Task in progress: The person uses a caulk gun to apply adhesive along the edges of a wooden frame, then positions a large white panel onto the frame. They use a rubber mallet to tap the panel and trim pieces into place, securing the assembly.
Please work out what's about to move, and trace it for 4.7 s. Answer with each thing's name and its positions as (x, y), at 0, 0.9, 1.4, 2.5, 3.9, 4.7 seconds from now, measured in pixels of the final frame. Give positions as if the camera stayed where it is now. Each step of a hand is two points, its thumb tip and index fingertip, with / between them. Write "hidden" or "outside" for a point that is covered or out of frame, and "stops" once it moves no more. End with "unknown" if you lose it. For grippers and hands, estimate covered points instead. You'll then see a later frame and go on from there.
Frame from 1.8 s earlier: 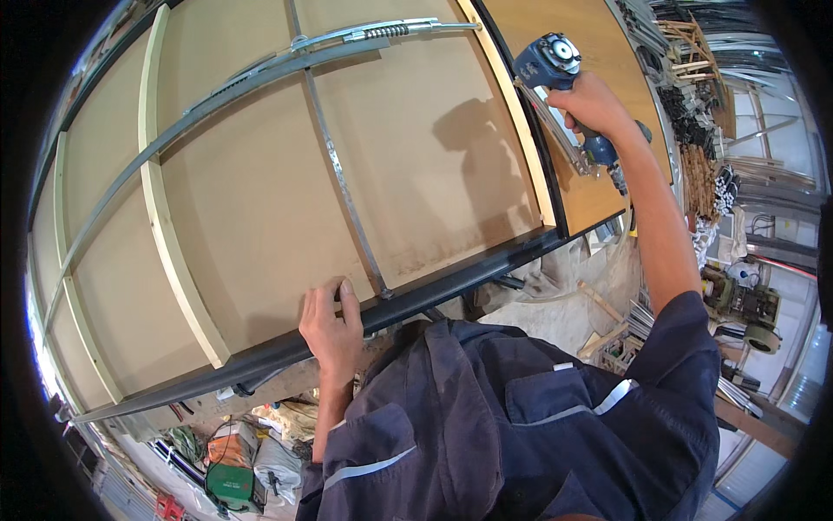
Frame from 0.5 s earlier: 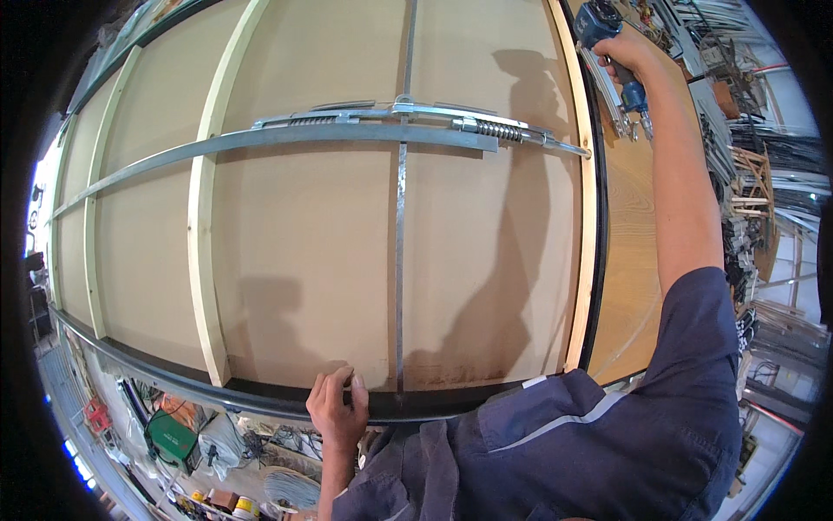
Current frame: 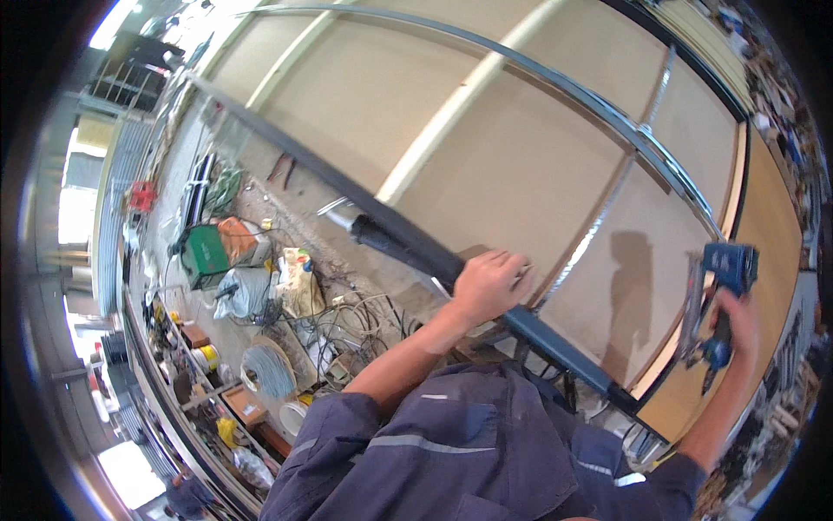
blue pneumatic nail gun: (722, 297) (358, 252) (292, 264) hidden hidden hidden
long air hose: (364, 319) (335, 337) (321, 356) (313, 299) hidden (374, 375)
black caulk gun: (404, 250) (404, 250) (404, 250) (404, 250) (404, 250) (444, 379)
left hand: (528, 272)/(522, 267) (283, 384)/(285, 366) (268, 398)/(269, 396) (255, 321)/(254, 323) (386, 332)/(394, 331) (360, 296)/(393, 288)
right hand: (720, 290)/(713, 293) (367, 294)/(348, 209) (275, 245)/(282, 242) (422, 349)/(428, 349) (492, 353)/(492, 345) (446, 459)/(464, 424)

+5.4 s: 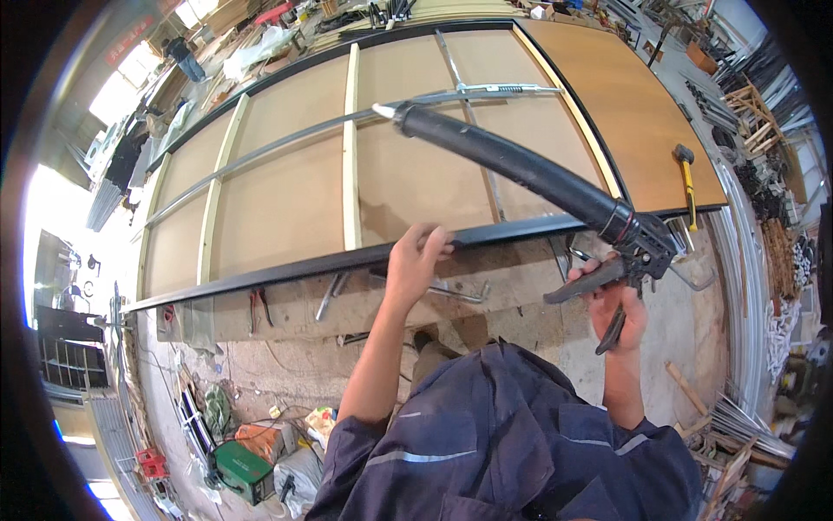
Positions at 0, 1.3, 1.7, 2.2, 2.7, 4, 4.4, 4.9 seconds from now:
black caulk gun: (553, 185) (555, 11) (554, 8) (546, 4) outside (301, 32) (242, 60) (206, 86)
left hand: (438, 227)/(441, 230) (305, 254)/(305, 261) (304, 254)/(303, 260) (305, 252)/(304, 258) (307, 256)/(303, 258) (226, 270)/(218, 266) stops
right hand: (633, 293)/(609, 254) (560, 13)/(555, 19) (564, 10)/(559, 17) (553, 10)/(552, 16) outside/(521, 9) (290, 36)/(297, 44) (230, 66)/(236, 74) (193, 101)/(197, 107)

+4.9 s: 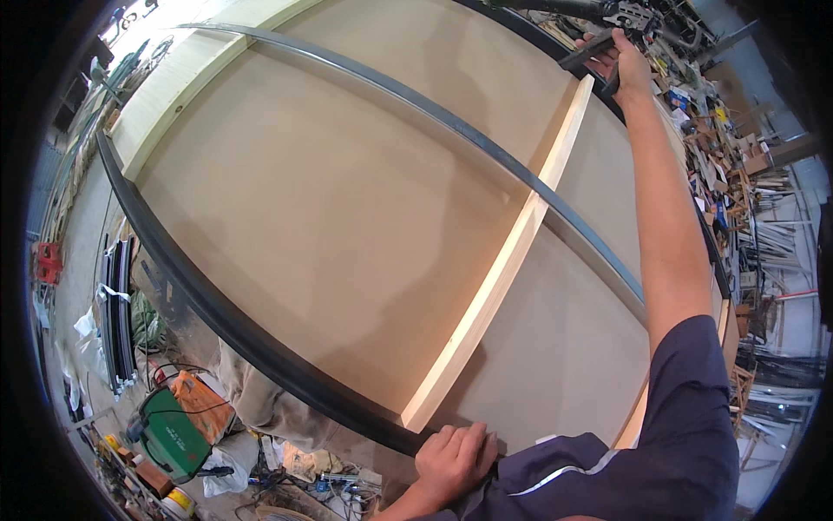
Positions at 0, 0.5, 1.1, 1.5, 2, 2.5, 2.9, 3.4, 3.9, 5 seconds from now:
black caulk gun: (592, 9) (699, 126) (701, 162) (711, 206) (711, 325) (670, 405) (642, 463) (608, 497) (736, 388) (721, 392)
left hand: (489, 437)/(482, 429) (486, 428)/(482, 424) (476, 422)/(473, 420) (479, 417)/(472, 417) (481, 410)/(468, 412) (487, 406)/(467, 405) (531, 403)/(527, 386) (502, 462)/(513, 439) (565, 443)/(553, 442) (563, 444)/(553, 445)
right hand: (617, 30)/(595, 32) (739, 195)/(716, 183) (723, 211)/(708, 208) (731, 270)/(713, 269) (713, 406)/(696, 392) (671, 484)/(666, 458) outside/(648, 506) outside (717, 432)/(713, 419) (708, 430)/(700, 427)

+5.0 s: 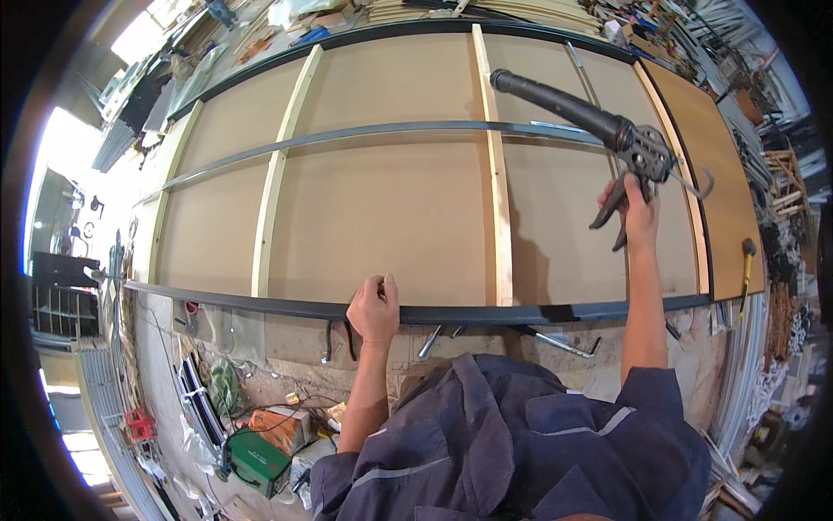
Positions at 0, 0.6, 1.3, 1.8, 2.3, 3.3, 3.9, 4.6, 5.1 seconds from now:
black caulk gun: (588, 117) (624, 242) (611, 372) (621, 393) (579, 358) (393, 267) (207, 245) (272, 238) (514, 287)
left hand: (388, 278)/(383, 283) (511, 268)/(513, 272) (539, 279)/(553, 297) (556, 309)/(563, 329) (442, 316)/(470, 333) (268, 290)/(290, 289) (155, 274)/(166, 272) (185, 285)/(198, 282) (328, 322)/(363, 333)
right hand: (628, 173)/(616, 179) (644, 374)/(640, 347) (589, 508)/(598, 474) outside/(607, 497) outside/(604, 496) (438, 367)/(431, 337) (185, 282)/(192, 286) (190, 302)/(222, 287) (581, 461)/(606, 414)

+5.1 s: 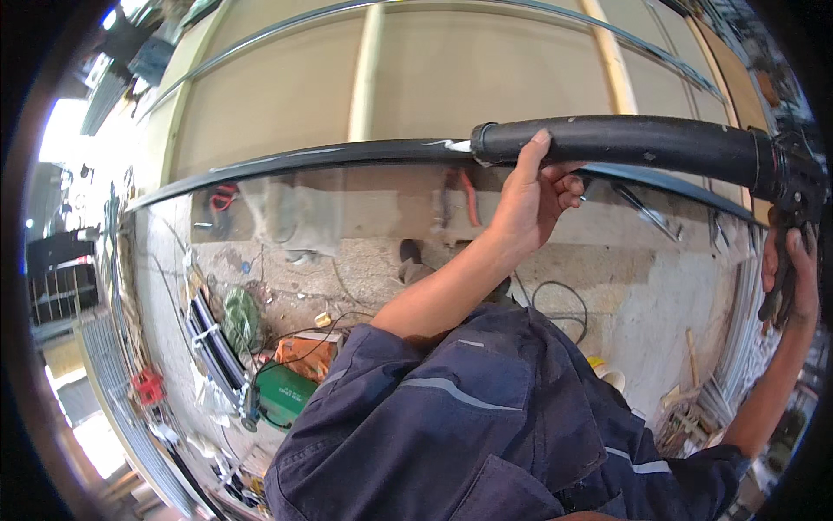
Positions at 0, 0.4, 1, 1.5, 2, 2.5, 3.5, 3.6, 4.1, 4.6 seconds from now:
black caulk gun: (664, 143) (778, 241) (754, 287) (705, 372) (571, 421) (582, 403) hidden hidden hidden hidden
left hand: (541, 132)/(570, 154) (619, 246)/(617, 261) (543, 249)/(544, 263) (556, 270)/(548, 280) (509, 292)/(498, 292) (480, 276)/(468, 273) (450, 283)/(439, 289) (465, 281)/(453, 289) (495, 259)/(484, 269) (485, 286)/(474, 286)

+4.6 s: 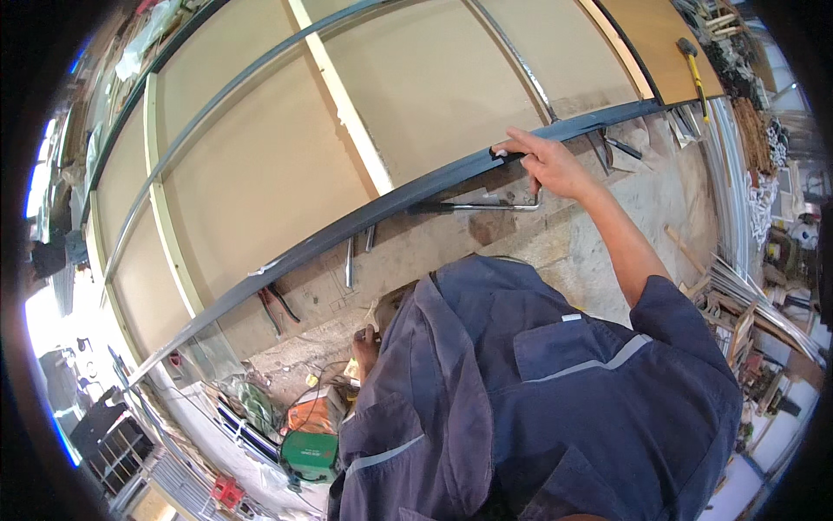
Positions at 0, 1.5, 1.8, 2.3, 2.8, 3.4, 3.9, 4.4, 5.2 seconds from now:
left hand: (374, 330)/(368, 331) (374, 363)/(378, 366) (360, 390)/(366, 391) (356, 412)/(366, 412) (299, 428)/(308, 424) (259, 431)/(266, 430) (220, 415)/(227, 415) (192, 403)/(199, 403) (159, 400)/(164, 401)
right hand: (526, 162)/(504, 128) (403, 205)/(381, 176) (325, 225)/(312, 192) (163, 346)/(156, 323) (156, 355)/(152, 338) (149, 362)/(145, 348) (144, 353)/(143, 336) (140, 353)/(143, 348) (84, 383)/(84, 384)

